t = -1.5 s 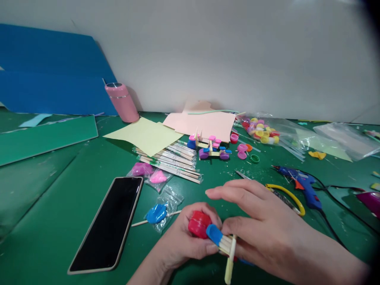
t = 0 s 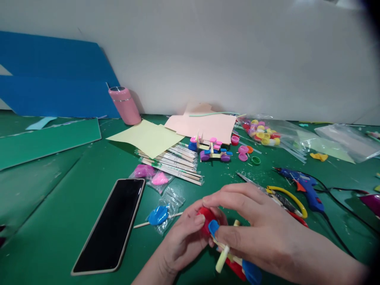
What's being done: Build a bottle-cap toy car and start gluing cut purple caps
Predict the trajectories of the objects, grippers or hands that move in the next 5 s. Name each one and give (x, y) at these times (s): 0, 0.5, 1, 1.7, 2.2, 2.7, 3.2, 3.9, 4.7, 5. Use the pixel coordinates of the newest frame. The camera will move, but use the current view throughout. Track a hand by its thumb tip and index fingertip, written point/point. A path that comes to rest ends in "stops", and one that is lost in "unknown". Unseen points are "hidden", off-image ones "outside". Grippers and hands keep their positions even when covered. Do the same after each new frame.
stick toy vehicle with red bottle-cap wheels and blue clay: (224, 249) (223, 252) (222, 255) (217, 235) (216, 230) (211, 225) (208, 225) (215, 230) (212, 233) (208, 232)
left hand: (205, 216)/(215, 210) (209, 220)/(216, 215) (211, 220)/(218, 220) (211, 220)/(213, 202) (211, 213)/(213, 192) (204, 200)/(213, 196) (203, 202)/(207, 199) (210, 207)/(220, 207) (202, 203)/(209, 201) (200, 199)/(214, 202)
right hand: (224, 227)/(219, 239) (221, 234)/(219, 243) (219, 238)/(219, 250) (217, 216)/(213, 220) (214, 213)/(209, 215) (215, 207)/(211, 208) (213, 212)/(208, 210) (226, 199)/(216, 200) (217, 215)/(211, 218) (226, 218)/(213, 205)

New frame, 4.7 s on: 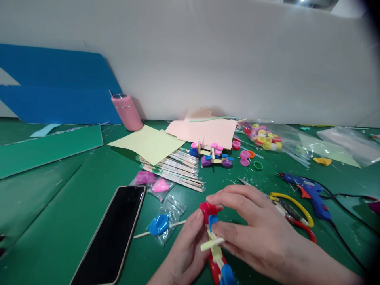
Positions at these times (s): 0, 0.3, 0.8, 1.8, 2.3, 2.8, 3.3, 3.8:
stick toy vehicle with red bottle-cap wheels and blue clay: (215, 246) (210, 245) (214, 250) (217, 252) (218, 252) (219, 252) (219, 252) (207, 239)
left hand: (204, 213)/(211, 211) (201, 208)/(216, 211) (207, 213)/(216, 221) (210, 215)/(216, 216) (210, 216)/(216, 212) (210, 217)/(216, 212) (211, 216)/(216, 213) (197, 203)/(215, 204)
right hand: (220, 227)/(213, 230) (229, 231)/(216, 216) (223, 222)/(211, 221) (226, 224)/(215, 222) (226, 222)/(217, 228) (224, 222)/(227, 237) (223, 220)/(226, 235) (233, 206)/(221, 194)

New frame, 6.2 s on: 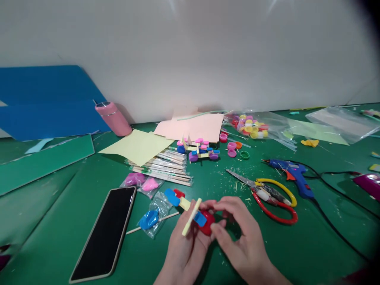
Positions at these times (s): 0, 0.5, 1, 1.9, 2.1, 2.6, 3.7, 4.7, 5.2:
stick toy vehicle with red bottle-cap wheels and blue clay: (191, 211) (198, 213) (199, 214) (202, 217) (201, 215) (197, 212) (198, 213) (191, 211) (193, 212)
left hand: (197, 201)/(204, 205) (202, 204)/(208, 210) (204, 204)/(213, 210) (207, 205)/(215, 219) (207, 206)/(214, 217) (203, 205)/(207, 210) (202, 203)/(207, 212) (197, 205)/(203, 214) (198, 204)/(204, 213)
right hand: (213, 226)/(214, 210) (212, 214)/(211, 223) (212, 216)/(212, 223) (211, 221)/(210, 229) (214, 222)/(213, 230) (207, 236)/(201, 232) (208, 234)/(203, 228) (207, 224)/(203, 228) (208, 229)/(204, 224)

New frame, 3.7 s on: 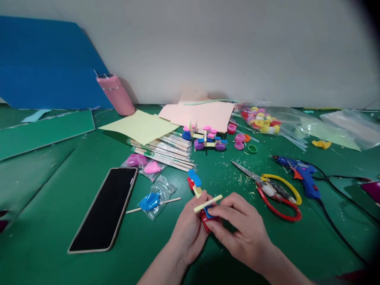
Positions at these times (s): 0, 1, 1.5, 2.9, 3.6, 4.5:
right hand: (211, 222)/(207, 216) (211, 213)/(207, 215) (212, 217)/(209, 212) (213, 226)/(207, 222) (227, 225)/(217, 217) (218, 217)/(215, 220)

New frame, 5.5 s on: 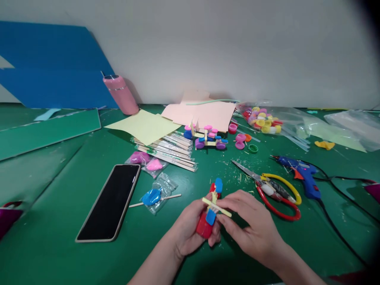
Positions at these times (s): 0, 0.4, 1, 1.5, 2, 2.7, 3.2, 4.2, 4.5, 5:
stick toy vehicle with red bottle-cap wheels and blue clay: (211, 208) (203, 204) (198, 196) (201, 195) (203, 199) (204, 199) (204, 199) (194, 191) stops
left hand: (213, 194)/(221, 217) (199, 191)/(206, 199) (199, 204)/(196, 192) (200, 207)/(199, 193) (203, 212)/(203, 197) (203, 215)/(206, 199) (202, 215)/(206, 200) (194, 216)/(195, 196) stops
right hand: (223, 217)/(215, 207) (216, 204)/(208, 201) (216, 200)/(210, 185) (206, 206)/(199, 202) (207, 207)/(202, 208) (206, 211)/(203, 208) (208, 209)/(205, 209) (202, 207)/(196, 206) stops

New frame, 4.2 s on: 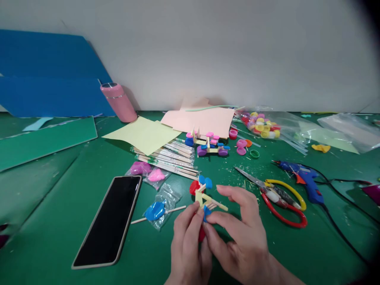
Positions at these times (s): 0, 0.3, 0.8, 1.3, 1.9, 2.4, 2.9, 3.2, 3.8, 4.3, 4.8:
stick toy vehicle with red bottle-cap wheels and blue clay: (204, 204) (204, 204) (205, 205) (205, 207) (214, 212) (222, 248) (212, 264) (214, 263) (214, 262) (210, 258) (197, 264)
left hand: (204, 231)/(205, 211) (204, 230)/(205, 211) (205, 232)/(205, 212) (201, 228)/(200, 210) (208, 228)/(204, 213) (207, 247)/(208, 209) (200, 248)/(210, 211) (203, 246)/(210, 207) (204, 246)/(208, 202) (199, 239)/(206, 200) (189, 243)/(206, 208)
right hand: (213, 222)/(208, 222) (214, 223)/(207, 223) (213, 223)/(207, 225) (224, 225)/(215, 216) (234, 219)/(225, 209) (230, 200)/(222, 192) (214, 244)/(220, 243) (219, 240)/(224, 245) (220, 238)/(225, 246) (219, 223)/(220, 235) (208, 253)/(202, 251)

